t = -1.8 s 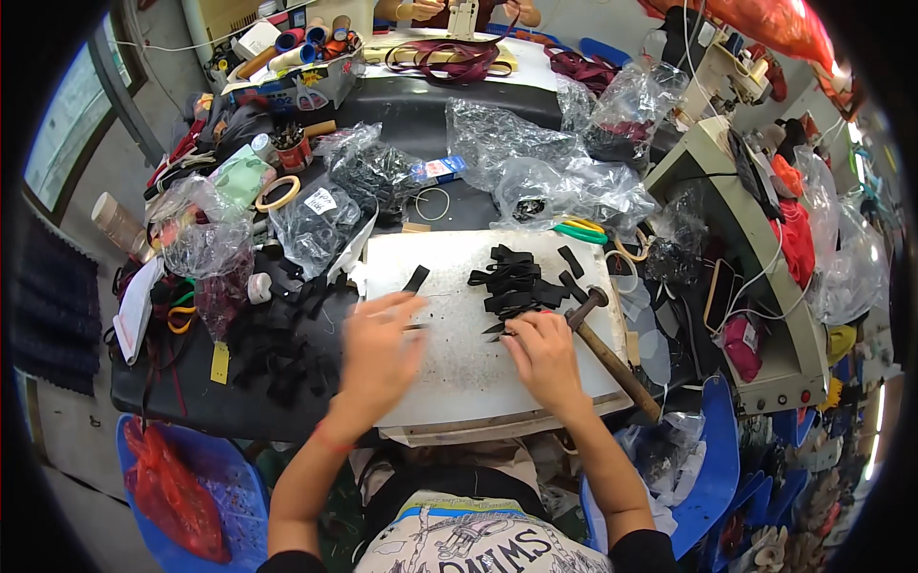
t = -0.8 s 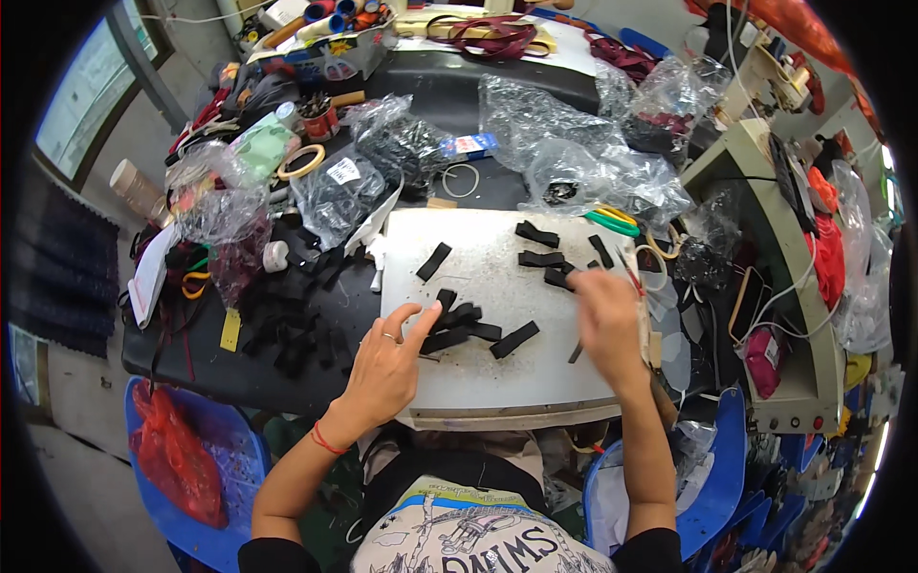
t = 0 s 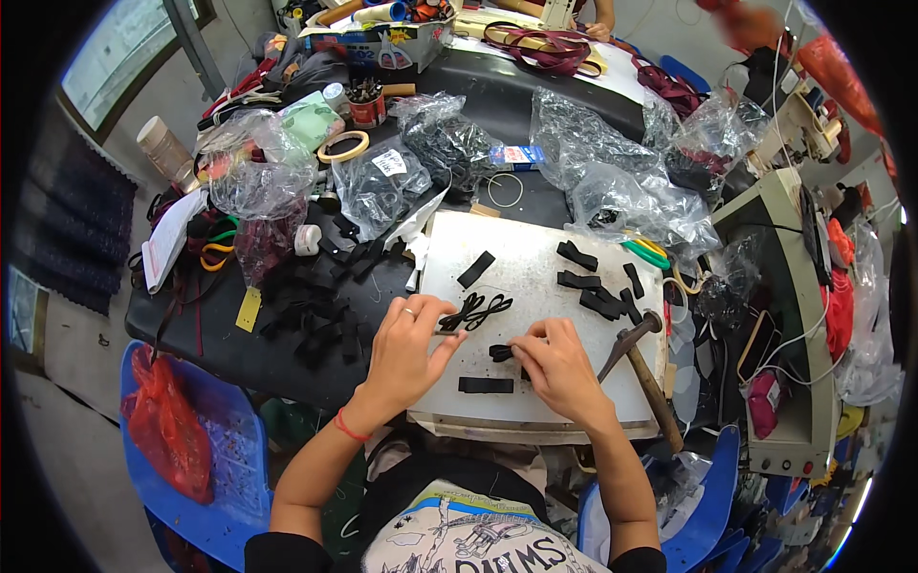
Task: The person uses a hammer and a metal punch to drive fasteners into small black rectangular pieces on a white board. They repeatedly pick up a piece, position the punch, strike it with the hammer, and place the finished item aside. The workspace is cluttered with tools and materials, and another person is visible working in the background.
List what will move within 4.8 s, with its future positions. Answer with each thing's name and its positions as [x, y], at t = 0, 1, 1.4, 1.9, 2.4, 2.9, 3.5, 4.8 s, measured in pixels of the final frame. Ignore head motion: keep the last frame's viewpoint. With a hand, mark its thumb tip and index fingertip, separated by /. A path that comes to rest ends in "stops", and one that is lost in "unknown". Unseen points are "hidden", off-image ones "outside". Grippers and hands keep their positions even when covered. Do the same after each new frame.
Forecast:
hammer with wooden handle: [643, 371] [643, 371] [640, 361] [595, 370] [532, 368] [548, 341] [544, 358] [572, 410]
slim metal punch: hidden [423, 310] [461, 331] [421, 325] [436, 323] [446, 323] [458, 323] [495, 374]
black ribbon piece: [453, 321] [466, 351] [466, 344] [450, 346] [450, 346] [450, 346] [450, 354] [453, 353]
black ribbon piece: [470, 308] [506, 358] stops
black ribbon piece: [505, 352] [543, 375] stops
black ribbon piece: [492, 308] [523, 320] stops
left hand: [455, 338]/[452, 317] [414, 328]/[423, 313] [456, 360]/[458, 330] [431, 334]/[430, 317] [450, 331]/[447, 320] [468, 347]/[471, 329] [465, 342]/[462, 328] [491, 381]/[493, 369]
right hand: [522, 354]/[516, 336] [555, 334]/[555, 315] [643, 382]/[654, 370] [592, 394]/[609, 378] [535, 395]/[560, 386] [562, 360]/[589, 358] [549, 371]/[578, 365] [569, 430]/[600, 423]

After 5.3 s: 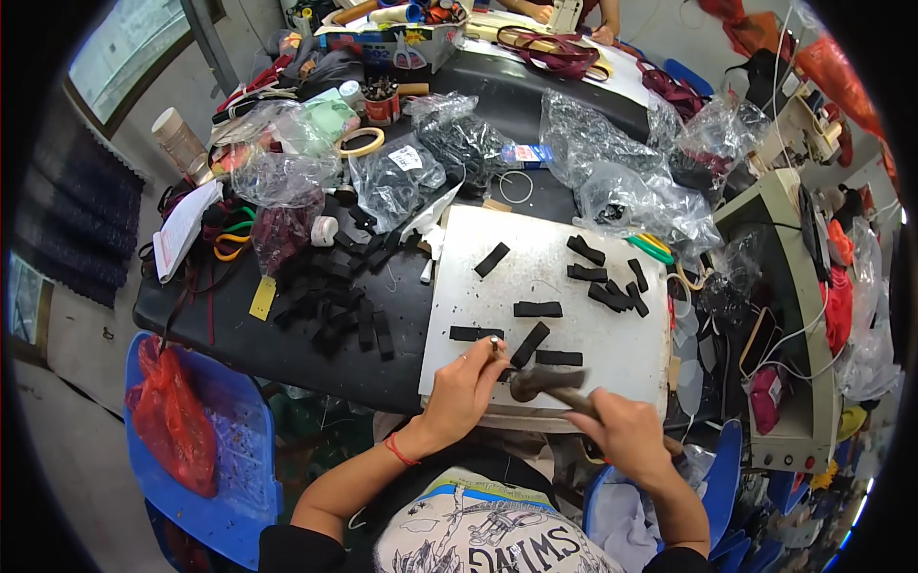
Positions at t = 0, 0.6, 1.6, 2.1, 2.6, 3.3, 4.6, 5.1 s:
hammer with wooden handle: [568, 395] [579, 393] [596, 356] [581, 363] [601, 334] [576, 353] [595, 327] [624, 287]
slim metal punch: [493, 348] [507, 360] [530, 337] [482, 304] [514, 316] [494, 304] [515, 279] [541, 288]
left hand: [499, 361]/[496, 345] [503, 375]/[505, 361] [522, 350]/[524, 334] [497, 317]/[494, 299] [510, 331]/[511, 319] [504, 324]/[502, 311] [524, 293]/[522, 282] [539, 304]/[539, 288]
right hand: [570, 414]/[603, 411] [581, 413]/[610, 406] [590, 374]/[621, 377] [570, 377]/[605, 377] [597, 359]/[621, 356] [570, 372]/[605, 370] [588, 346]/[618, 348] [609, 319]/[638, 320]

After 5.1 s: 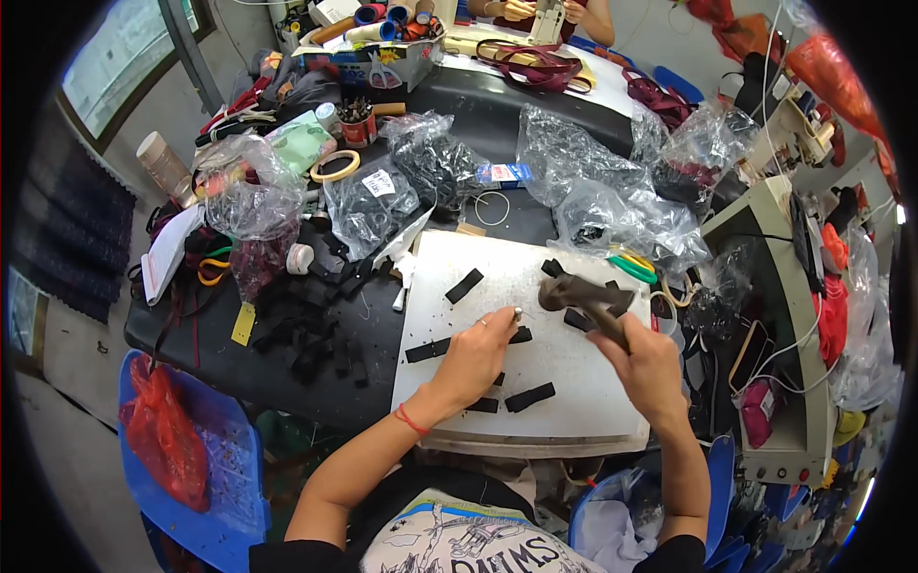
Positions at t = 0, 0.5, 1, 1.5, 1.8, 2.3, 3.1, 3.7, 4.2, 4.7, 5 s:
hammer with wooden handle: [600, 315] [570, 351] [605, 322] [659, 396] [659, 396] [659, 396] [659, 396] [659, 396] [659, 396] [659, 396] [659, 381]
slim metal punch: [516, 315] [498, 309] [507, 305] [469, 326] [446, 339] hidden hidden [466, 347] [446, 406] [402, 354] [369, 314]
black ribbon piece: [482, 405] [482, 405] [482, 405] [482, 405] [459, 390] hidden hidden hidden hidden hidden hidden
black ribbon piece: [529, 397] [529, 397] [529, 397] [529, 397] [467, 370] hidden hidden hidden hidden hidden hidden
black ribbon piece: [555, 269] [555, 269] [555, 269] [555, 269] [555, 269] [555, 269] [558, 272] [570, 332] stops
black ribbon piece: [563, 299] [563, 299] [563, 299] [563, 299] [563, 299] [563, 299] [555, 299] [470, 361] [460, 357] [456, 358] [453, 362]
black ribbon piece: [578, 321] [578, 321] [578, 321] [578, 321] [578, 321] [578, 321] [578, 321] [578, 321] [464, 398] [451, 401] [451, 401]
black ribbon piece: [599, 320] [599, 320] [599, 320] [599, 320] [599, 320] [599, 320] [599, 320] [599, 320] [511, 394] stops
left hand: [515, 331]/[514, 315] [507, 323]/[503, 314] [511, 329]/[505, 319] [503, 353]/[506, 329] [442, 346]/[447, 332] [301, 288]/[309, 285] [372, 356]/[363, 334] [457, 352]/[470, 341] [448, 412]/[454, 398] [445, 367]/[447, 352] [364, 331]/[369, 311]
right hand: [585, 347]/[616, 347] [565, 371]/[599, 370] [601, 345]/[625, 343] [578, 399]/[612, 368] [435, 387]/[470, 334] [345, 379]/[363, 314] [528, 316]/[554, 279] [575, 356]/[575, 328] [521, 406]/[519, 384] [568, 371]/[578, 351] [650, 393]/[668, 384]

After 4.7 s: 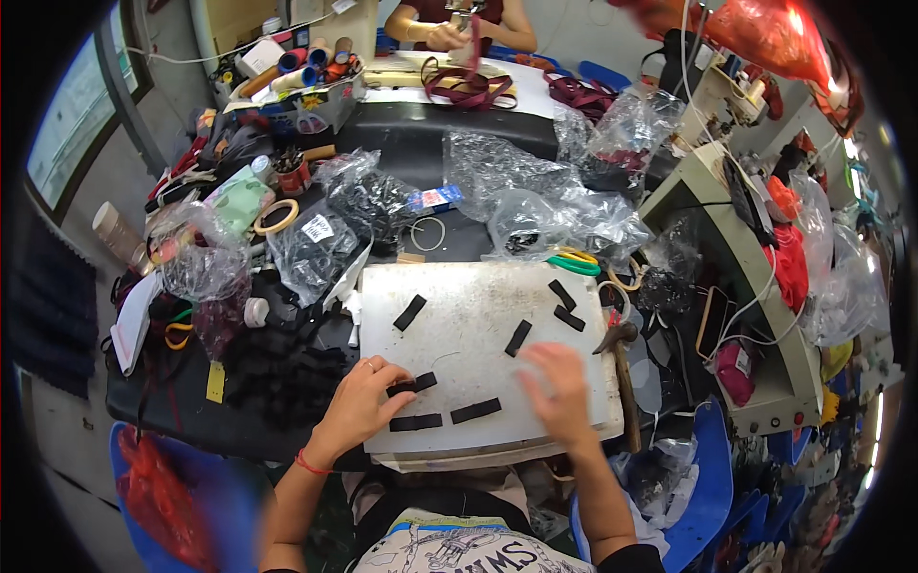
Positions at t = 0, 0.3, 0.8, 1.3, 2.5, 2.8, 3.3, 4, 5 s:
hammer with wooden handle: [624, 378] [623, 368] [634, 352] [487, 385] [483, 384] [552, 336] [495, 398] [607, 359] [486, 404]
slim metal punch: [361, 389] [324, 355] [376, 367] [382, 372] [397, 367] [434, 380] [389, 395] [440, 404] hidden
left hand: [405, 394]/[404, 380] [322, 372]/[323, 353] [391, 371]/[386, 359] [396, 375]/[388, 364] [411, 379]/[404, 368] [425, 394]/[420, 381] [402, 402]/[398, 386] [430, 422]/[430, 405] [428, 426]/[424, 411]
right hand: [526, 377]/[531, 355] [618, 381]/[634, 369] [626, 365]/[633, 366] [486, 407]/[517, 396] [488, 401]/[519, 390] [502, 379]/[520, 367] [493, 422]/[529, 410] [524, 409]/[554, 396] [507, 418]/[537, 410]

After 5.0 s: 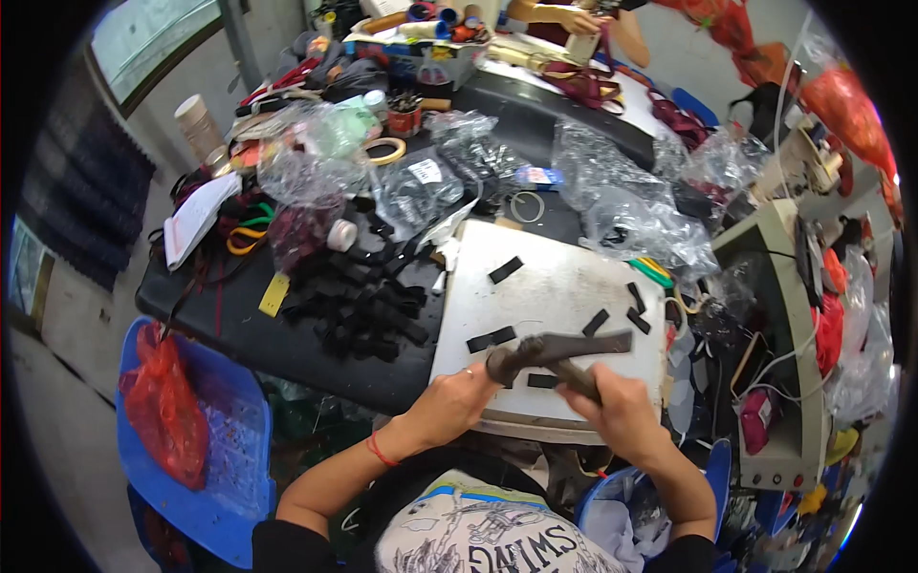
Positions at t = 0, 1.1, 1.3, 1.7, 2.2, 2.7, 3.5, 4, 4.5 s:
hammer with wooden handle: [568, 368] [614, 398] [632, 389] [615, 383] [613, 377] [635, 342] [633, 361] [685, 344] [679, 356]
slim metal punch: hidden hidden hidden [523, 324] [539, 335] [534, 320] [504, 295] [481, 278] [497, 313]
black ribbon piece: [544, 381] [555, 380] [557, 360] [565, 354] stops
left hand: [494, 385]/[494, 369] [539, 389]/[544, 372] [538, 363]/[543, 350] [536, 338]/[536, 326] [542, 348]/[543, 339] [541, 342]/[537, 331] [548, 369]/[546, 358] [484, 302]/[477, 283] [444, 328]/[442, 313]
right hand: [580, 388]/[609, 386] [599, 420]/[623, 423] [614, 411]/[634, 417] [595, 405]/[622, 407] [598, 400]/[624, 402] [610, 369]/[641, 375] [637, 375]/[659, 378] [658, 337]/[668, 324] [563, 228]/[580, 216]

